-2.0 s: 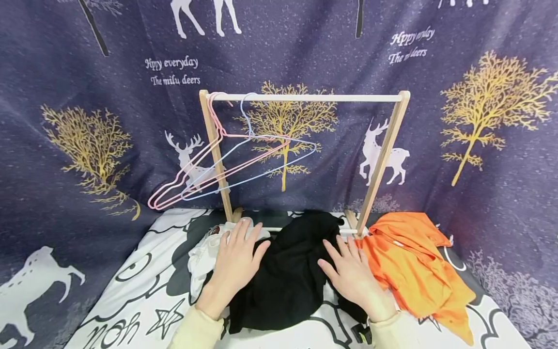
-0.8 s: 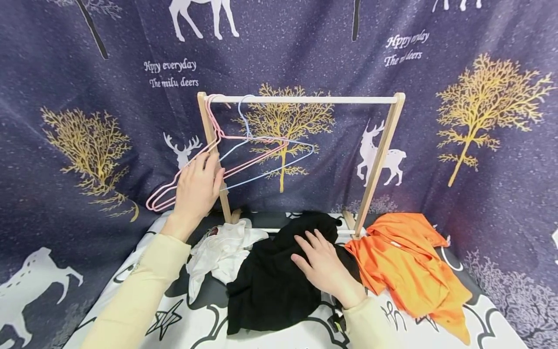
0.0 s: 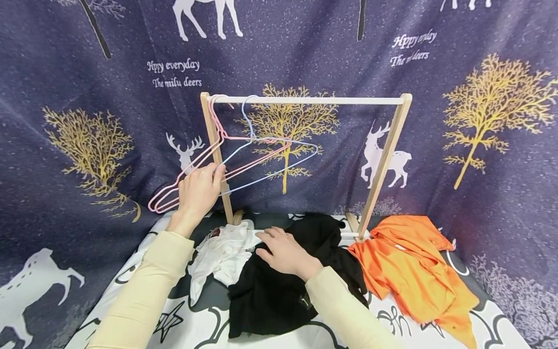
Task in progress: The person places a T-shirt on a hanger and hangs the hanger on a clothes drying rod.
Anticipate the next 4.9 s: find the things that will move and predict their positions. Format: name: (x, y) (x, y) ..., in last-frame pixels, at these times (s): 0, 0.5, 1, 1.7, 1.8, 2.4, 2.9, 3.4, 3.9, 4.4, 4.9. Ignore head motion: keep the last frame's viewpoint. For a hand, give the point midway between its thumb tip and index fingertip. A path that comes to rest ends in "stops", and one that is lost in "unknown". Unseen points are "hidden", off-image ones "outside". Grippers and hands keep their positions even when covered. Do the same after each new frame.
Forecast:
light blue hanger: (253, 141) (251, 135) (242, 133) (221, 143) (216, 146) (206, 167) (211, 169) (221, 171) (221, 173) (219, 175) (218, 181)
white T-shirt: (223, 254) (223, 254) (223, 250) (222, 248) (222, 247) (221, 249) (215, 251) (213, 248) (214, 239) (233, 236) (248, 234)
left hand: (218, 172) (216, 167) (209, 166) (191, 193) (189, 197) (181, 214) (185, 216) (192, 215) (189, 215) (187, 216) (182, 221)
right hand: (256, 243) (242, 238) (243, 225) (243, 227) (242, 232) (243, 234) (243, 228) (238, 230) (252, 205) (271, 196) (287, 192)

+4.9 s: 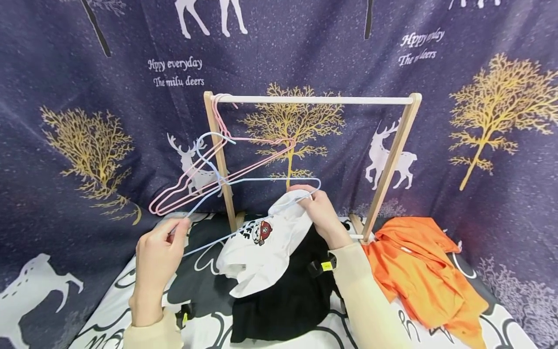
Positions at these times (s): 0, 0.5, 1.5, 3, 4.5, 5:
light blue hanger: (222, 183) (220, 187) (257, 189) (303, 207) (320, 209) (329, 207)
white T-shirt: (266, 244) (277, 243) (284, 249) (291, 260) (299, 259) (312, 254)
left hand: (185, 225) (179, 227) (215, 230) (255, 238) (280, 239) (309, 263)
right hand: (292, 194) (315, 189) (338, 196) (324, 209) (316, 213) (327, 212)

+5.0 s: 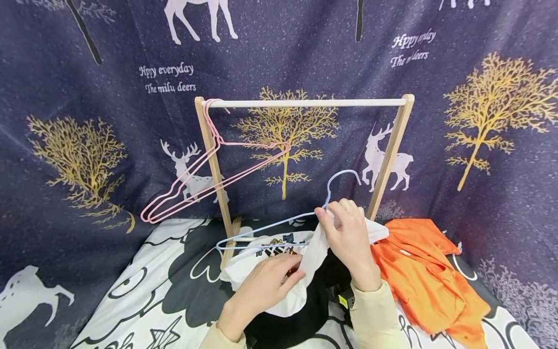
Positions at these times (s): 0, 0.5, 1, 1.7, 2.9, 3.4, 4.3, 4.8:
light blue hanger: (323, 211) (338, 206) (344, 206) (350, 210) (324, 214) (326, 213) (296, 226) (292, 224)
white T-shirt: (307, 260) (305, 259) (301, 253) (296, 247) (293, 254) (289, 253) (284, 260) (284, 259)
left hand: (305, 269) (291, 272) (275, 265) (244, 244) (254, 237) (245, 247) (255, 253) (249, 253)
right hand: (321, 216) (336, 212) (343, 212) (352, 218) (322, 219) (323, 219) (293, 231) (298, 229)

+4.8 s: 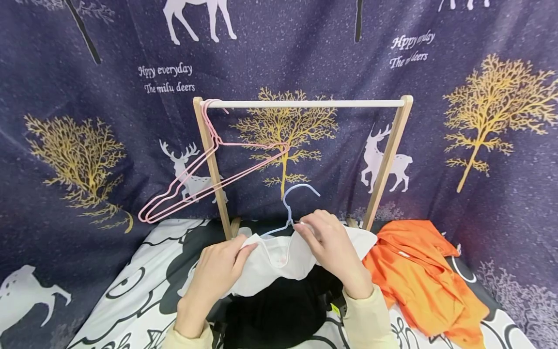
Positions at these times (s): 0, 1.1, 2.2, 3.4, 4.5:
light blue hanger: (289, 225) (281, 218) (284, 212) (277, 209) (269, 204)
white T-shirt: (282, 260) (282, 259) (283, 251) (278, 250) (274, 247)
left hand: (246, 253) (232, 249) (229, 247) (222, 246) (217, 244)
right hand: (296, 229) (312, 222) (322, 219) (396, 179) (375, 194)

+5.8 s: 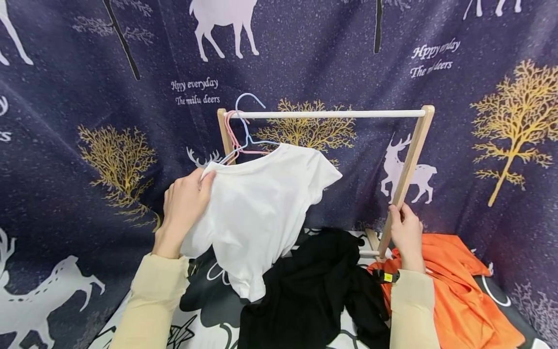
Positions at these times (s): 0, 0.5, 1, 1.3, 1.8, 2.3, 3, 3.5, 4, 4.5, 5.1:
light blue hanger: (248, 142) (253, 144) (257, 152) stops
pink hanger: (239, 150) (239, 150) (239, 150) (239, 150) (239, 150) (241, 150) (240, 151) (239, 149) (224, 146) (211, 170) (179, 179)
left hand: (204, 180) (213, 181) (221, 189) (222, 192) (217, 186) (208, 185) (204, 189) (201, 184) (189, 188) (176, 215) (151, 227)

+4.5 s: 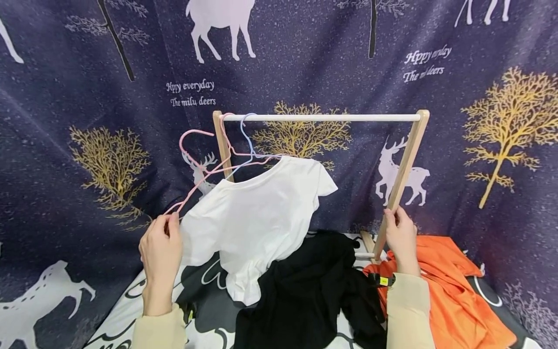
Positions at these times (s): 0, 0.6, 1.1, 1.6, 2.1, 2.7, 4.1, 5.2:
pink hanger: (207, 173) (175, 181) (153, 183) (123, 189) (106, 187) (167, 181) (227, 189) (264, 203)
left hand: (171, 218) (144, 230) (117, 238) (85, 248) (77, 248) (129, 233) (183, 228) (220, 231)
right hand: (388, 209) (388, 210) (388, 211) (381, 220) (341, 230) (337, 237) (356, 241) (355, 242)

